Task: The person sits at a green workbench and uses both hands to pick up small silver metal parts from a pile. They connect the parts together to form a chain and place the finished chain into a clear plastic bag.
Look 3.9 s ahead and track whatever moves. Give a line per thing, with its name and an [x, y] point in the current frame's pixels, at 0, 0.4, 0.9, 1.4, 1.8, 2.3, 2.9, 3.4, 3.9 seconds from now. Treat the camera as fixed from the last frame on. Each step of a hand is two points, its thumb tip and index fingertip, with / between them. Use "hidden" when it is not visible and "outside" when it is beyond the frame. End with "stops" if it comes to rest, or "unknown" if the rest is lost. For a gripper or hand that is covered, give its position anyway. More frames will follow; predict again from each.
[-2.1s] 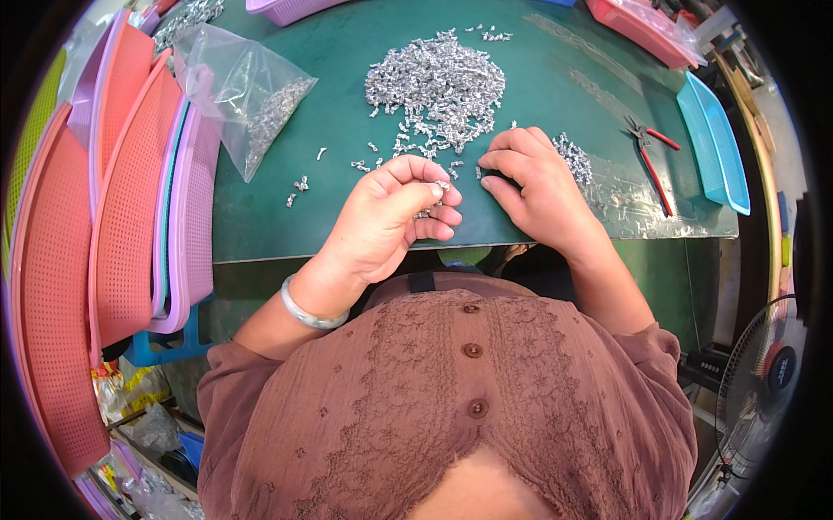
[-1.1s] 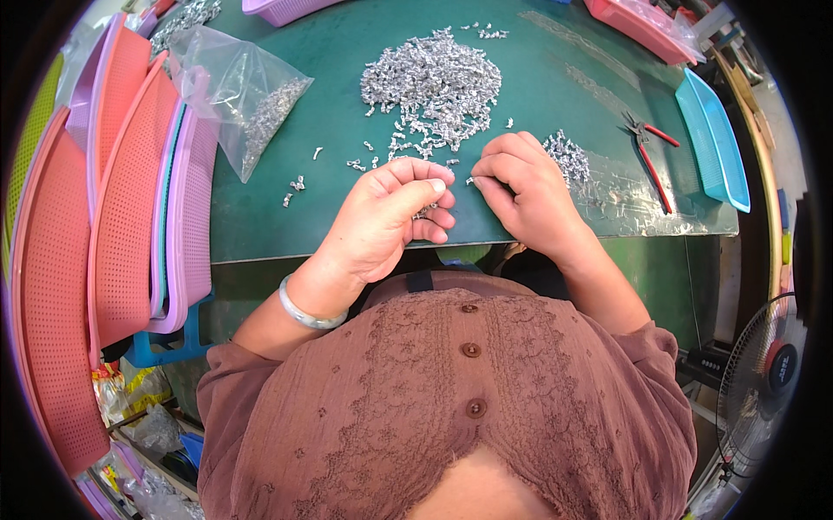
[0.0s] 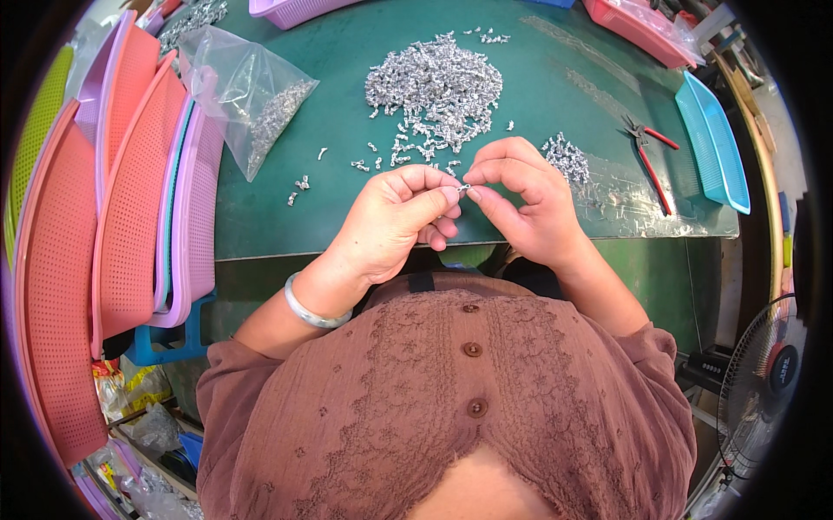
handful of small silver metal parts: hidden hidden hidden hidden hidden hidden [410, 196] [423, 210] [423, 210]
right hand: [474, 194]/[474, 179] [475, 191]/[476, 180] [474, 194]/[475, 182] [473, 194]/[477, 184] [472, 196]/[476, 185] [473, 196]/[474, 184] [453, 180]/[457, 171] [457, 186]/[460, 175] [472, 165]/[466, 146]

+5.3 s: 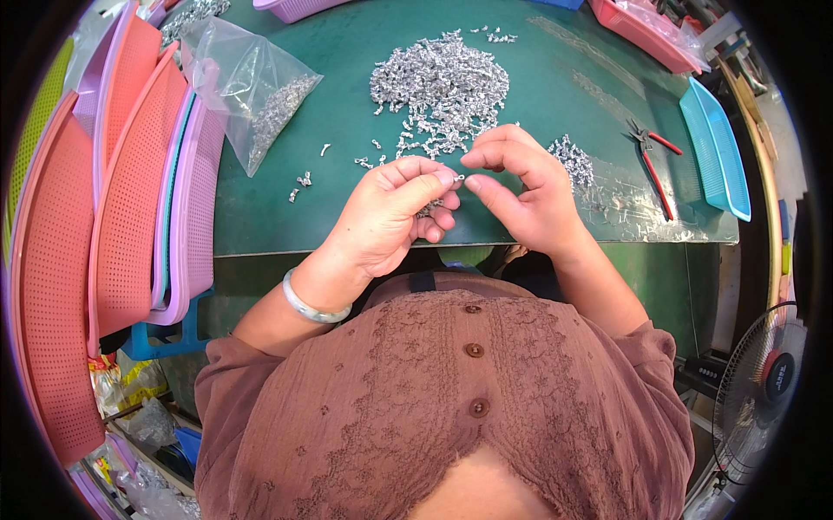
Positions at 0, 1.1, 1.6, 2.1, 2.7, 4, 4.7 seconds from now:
handful of small silver metal parts: [429, 207] [417, 204] [419, 204] [436, 210] hidden [152, 66] [161, 130]
left hand: [444, 170]/[452, 180] [425, 177]/[437, 173] [430, 174]/[441, 175] [450, 178]/[455, 183] [444, 179]/[450, 182] [136, 42]/[147, 38] [203, 108]/[162, 89]
right hand: [473, 181]/[472, 164] [480, 174]/[474, 165] [474, 173]/[475, 167] [474, 186]/[475, 175] [468, 191]/[473, 179] [490, 242]/[495, 227] [495, 248]/[502, 232]

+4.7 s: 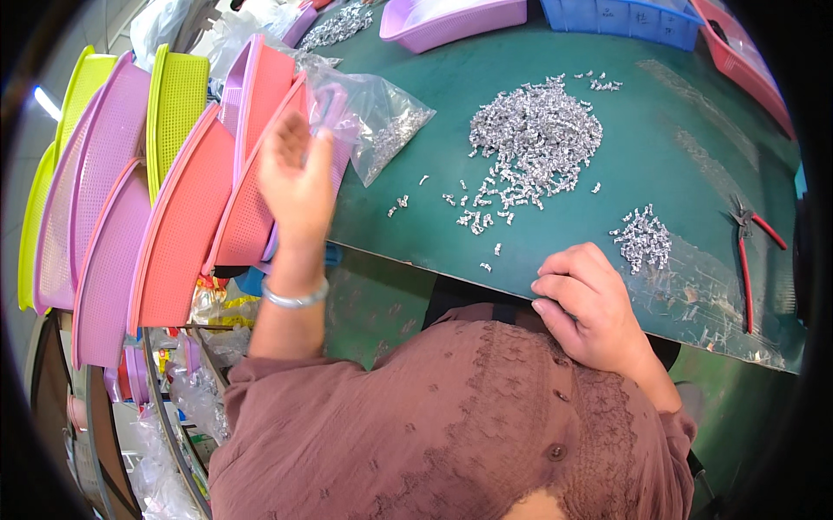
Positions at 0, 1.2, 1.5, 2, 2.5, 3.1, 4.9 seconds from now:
clear plastic bag of metal parts: [372, 121] [383, 50] [372, 33] [364, 24] [349, 16] [332, 23] [362, 161]
left hand: [324, 131]/[294, 109] [357, 54]/[366, 57] [334, 43]/[354, 42] [320, 36]/[347, 26] [309, 33]/[334, 21] [283, 46]/[305, 28] [358, 203]/[357, 183]
right hand: [539, 304]/[544, 291] [537, 305]/[540, 293] [538, 306]/[541, 294] [538, 305]/[541, 293] [539, 306]/[540, 294] [539, 308]/[541, 294] [530, 107]/[526, 96]

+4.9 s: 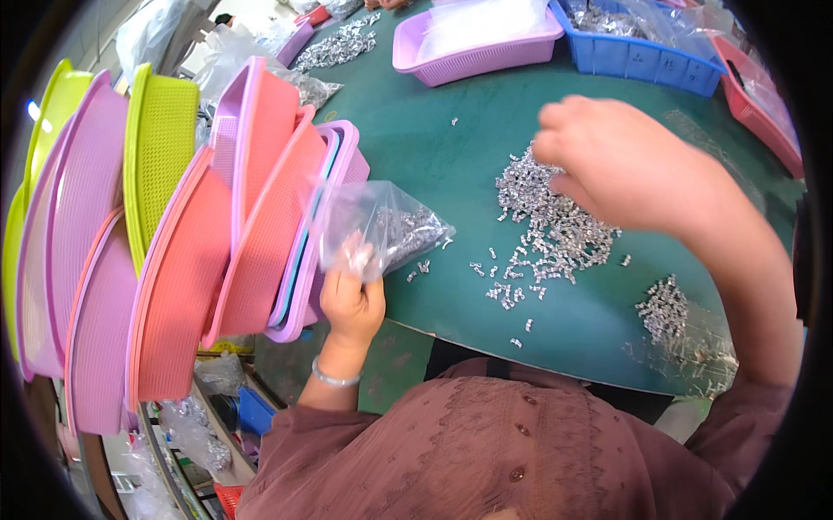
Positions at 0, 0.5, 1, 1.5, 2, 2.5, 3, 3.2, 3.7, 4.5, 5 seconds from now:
clear plastic bag of metal parts: [380, 227] [360, 260] [359, 242] [359, 242] [359, 242] [359, 242] [359, 242] [359, 242] [359, 242] [359, 242] [373, 239]
stack of colorful plastic baskets: [180, 247] [180, 247] [180, 247] [186, 247] [162, 259] [166, 282] [184, 265] [194, 248] [193, 248] [205, 251] [201, 245]
left hand: [368, 263]/[368, 243] [361, 309]/[346, 275] [379, 320]/[358, 282] [230, 350]/[250, 323] [236, 352]/[239, 333] [224, 354]/[239, 336] [235, 342]/[249, 321] [235, 333]/[255, 310] [245, 324]/[264, 298] [258, 309]/[276, 284] [260, 306]/[284, 278]
right hand: [571, 178]/[567, 166] [512, 122]/[508, 113] [371, 124]/[379, 124] [336, 135]/[341, 140] [323, 165]/[328, 173] [343, 152]/[339, 151] [356, 166]/[351, 167] [408, 133]/[398, 137] [467, 118]/[460, 120] [384, 147]/[379, 139] [340, 198]/[333, 200]

